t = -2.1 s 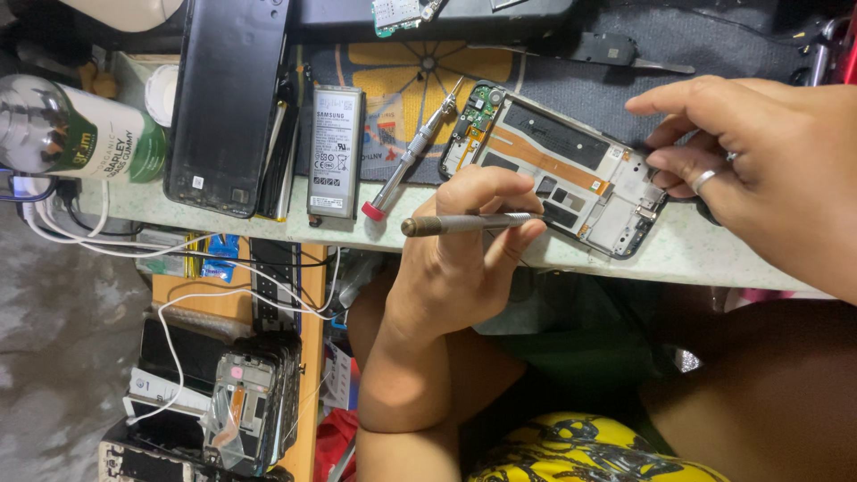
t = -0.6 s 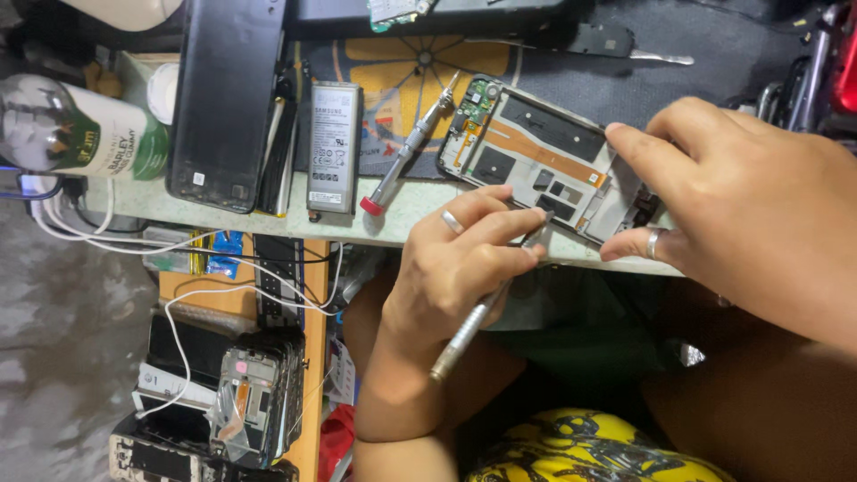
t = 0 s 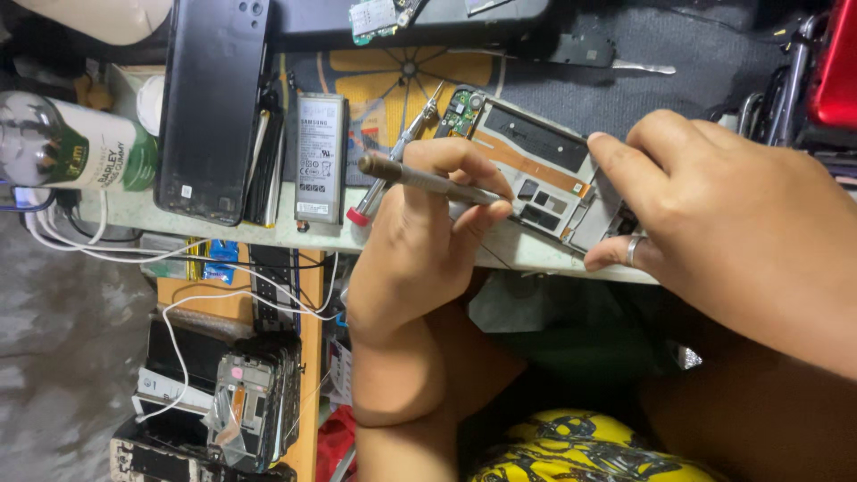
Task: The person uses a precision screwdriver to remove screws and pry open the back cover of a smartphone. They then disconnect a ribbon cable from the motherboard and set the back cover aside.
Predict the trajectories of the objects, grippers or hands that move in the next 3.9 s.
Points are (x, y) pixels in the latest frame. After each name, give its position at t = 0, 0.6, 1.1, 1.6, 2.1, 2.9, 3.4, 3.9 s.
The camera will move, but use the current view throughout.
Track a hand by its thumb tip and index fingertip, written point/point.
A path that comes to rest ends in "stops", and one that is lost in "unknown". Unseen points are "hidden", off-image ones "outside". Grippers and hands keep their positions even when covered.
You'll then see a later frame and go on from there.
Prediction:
silver craft knife: (435, 183) (472, 169) (476, 311) (458, 263) (465, 181) (505, 319) (461, 264) (502, 335)
left hand: (502, 199)/(466, 152) (525, 207)/(511, 173) (536, 255)/(511, 261) (531, 243)/(504, 235) (532, 209)/(505, 167) (537, 262)/(516, 276) (532, 249)/(510, 245) (548, 266)/(509, 293)

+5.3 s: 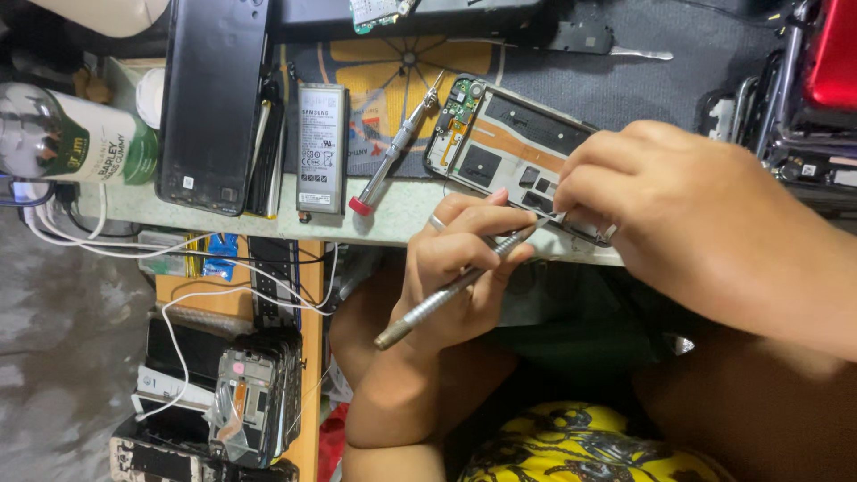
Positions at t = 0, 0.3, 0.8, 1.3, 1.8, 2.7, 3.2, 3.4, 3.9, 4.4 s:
silver craft knife: (455, 288) (470, 283) (518, 329) (537, 330) (536, 323) (543, 329) (524, 319) (459, 323) (465, 291) (470, 289)
left hand: (535, 247)/(489, 254) (545, 244)/(504, 254) (559, 261)/(521, 284) (554, 238)/(544, 298) (565, 240)/(543, 293) (562, 239)/(548, 294) (558, 245)/(530, 292) (521, 274)/(461, 292) (513, 219)/(474, 238) (515, 216)/(476, 238)
right hand: (619, 226)/(572, 203) (623, 223)/(567, 201) (606, 226)/(570, 206) (603, 229)/(570, 211) (616, 220)/(568, 200) (609, 225)/(577, 205) (621, 207)/(573, 187) (618, 187)/(582, 164) (604, 243)/(570, 207) (589, 235)/(576, 206)

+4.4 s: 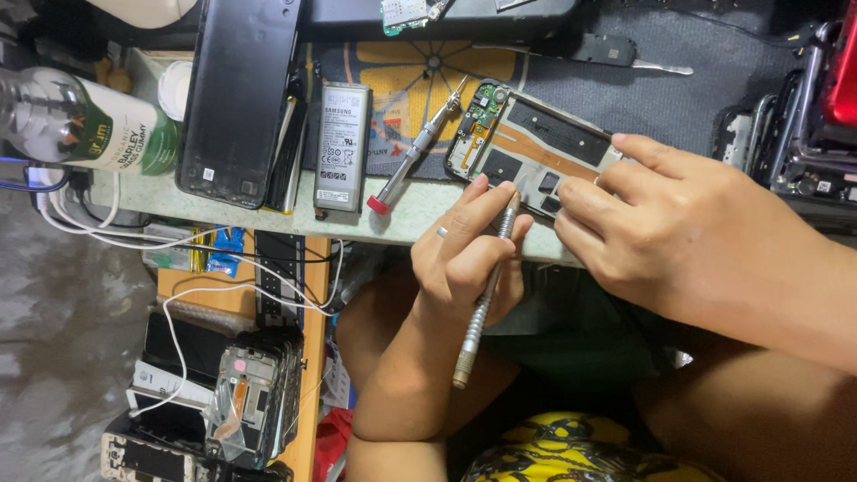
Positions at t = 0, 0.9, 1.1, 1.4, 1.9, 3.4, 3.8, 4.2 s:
silver craft knife: (487, 288) (469, 289) (479, 299) (487, 294) (489, 299) (572, 335) (527, 319) (512, 294)
left hand: (533, 218)/(497, 237) (538, 233)/(491, 240) (547, 249)/(504, 255) (552, 246)/(514, 251) (555, 252)/(514, 258) (562, 239)/(581, 296) (558, 249)/(546, 284) (556, 221)/(533, 237)
right hand: (603, 240)/(591, 212) (628, 231)/(587, 210) (627, 223)/(588, 205) (626, 225)/(592, 207) (604, 227)/(581, 188) (586, 227)/(579, 192) (625, 203)/(588, 171) (598, 189)/(581, 157)

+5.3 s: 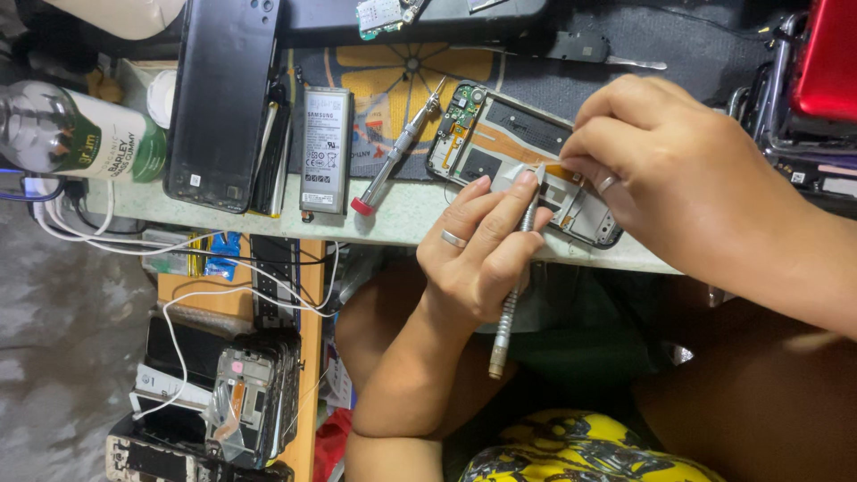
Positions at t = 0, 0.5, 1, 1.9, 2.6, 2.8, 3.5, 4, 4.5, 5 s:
silver craft knife: (516, 274) (512, 281) (500, 255) (595, 229) (587, 239) (583, 236) (576, 242) (582, 230) (585, 217) (595, 238)
clear plastic film: (536, 171) (532, 171) hidden hidden (509, 135) (503, 137) (499, 130) hidden hidden hidden
left hand: (551, 212)/(526, 229) (545, 224)/(524, 229) (511, 189)/(514, 165) (577, 160)/(571, 150) (564, 166)/(559, 158) (567, 164)/(552, 156) (564, 156)/(558, 162) (587, 156)/(571, 132) (583, 158)/(574, 140) (573, 163)/(574, 124)
right hand: (595, 181)/(578, 157) (596, 153)/(584, 143) (589, 180)/(573, 156) (611, 180)/(578, 95) (613, 187)/(582, 110) (620, 189)/(587, 116) (619, 166)/(596, 136) (621, 167)/(612, 150) (624, 187)/(598, 121) (614, 215)/(552, 98)

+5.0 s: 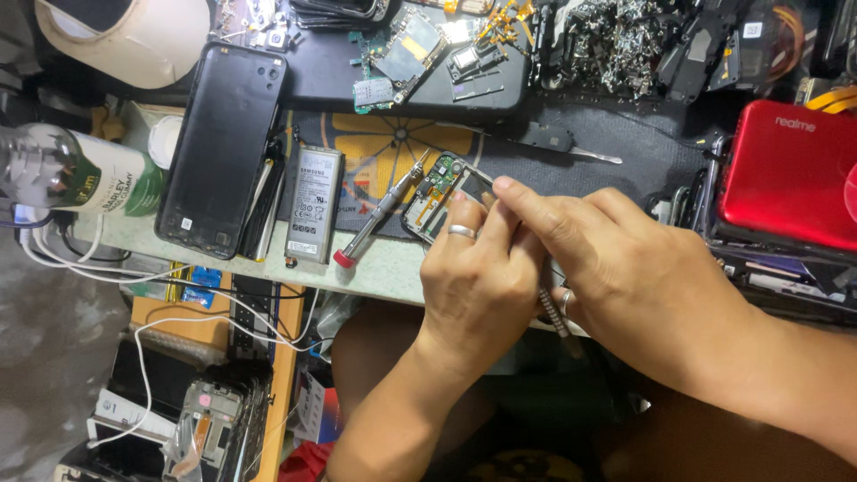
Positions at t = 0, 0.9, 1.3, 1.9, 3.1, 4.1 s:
silver craft knife: (546, 303) (536, 306) (478, 295) (468, 280) (480, 295) (460, 369)
opened smartphone chassis: (489, 230) (483, 232) (500, 246) (497, 250) (491, 246) (476, 244)
left hand: (531, 235)/(531, 203) (532, 238)/(521, 202) (483, 208)/(476, 214) (480, 196)/(476, 203) (487, 208)/(474, 224) (475, 304)/(476, 299)
right hand: (566, 281)/(512, 182) (560, 286)/(497, 196) (529, 317)/(505, 197) (507, 312)/(503, 201) (505, 285)/(502, 202) (481, 291)/(493, 207)

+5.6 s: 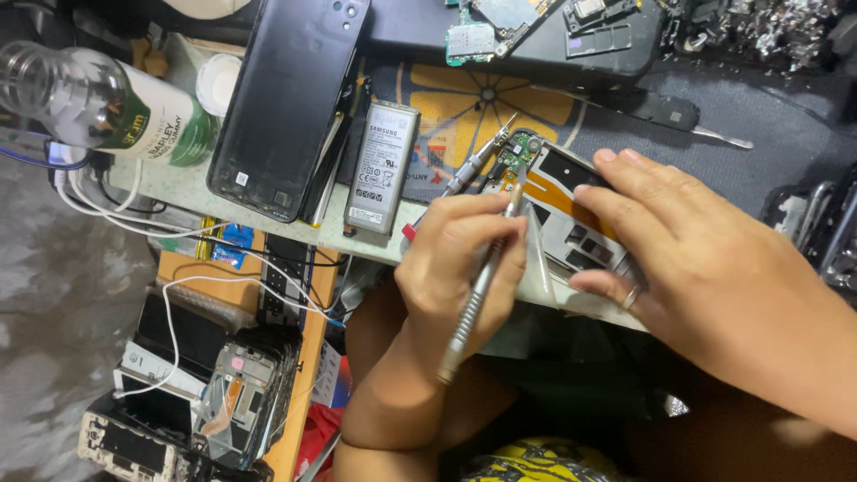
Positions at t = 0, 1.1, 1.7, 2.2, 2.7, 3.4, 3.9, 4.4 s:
silver craft knife: (481, 285) (521, 301) (526, 301) (526, 299) (523, 301) (517, 301) stops
opened smartphone chassis: (569, 218) (584, 222) (586, 224) (584, 227) (581, 230) stops
orange ribbon cable: (562, 205) (562, 205) (583, 212) (581, 214) (578, 218) (578, 218) (581, 218) (572, 216)
clear plastic film: (536, 248) (536, 222) (532, 215) (559, 230) (556, 239) stops
left hand: (527, 230)/(509, 215) (583, 260)/(566, 251) (578, 251)/(563, 249) (578, 250)/(560, 250) (571, 247)/(557, 248) (564, 244)/(553, 249) stops
right hand: (584, 278)/(592, 186) (678, 270)/(633, 228) (664, 256)/(637, 225) (669, 264)/(637, 220) (664, 262)/(638, 224) (678, 247)/(650, 222) (650, 235)/(653, 224) (615, 261)/(630, 208)

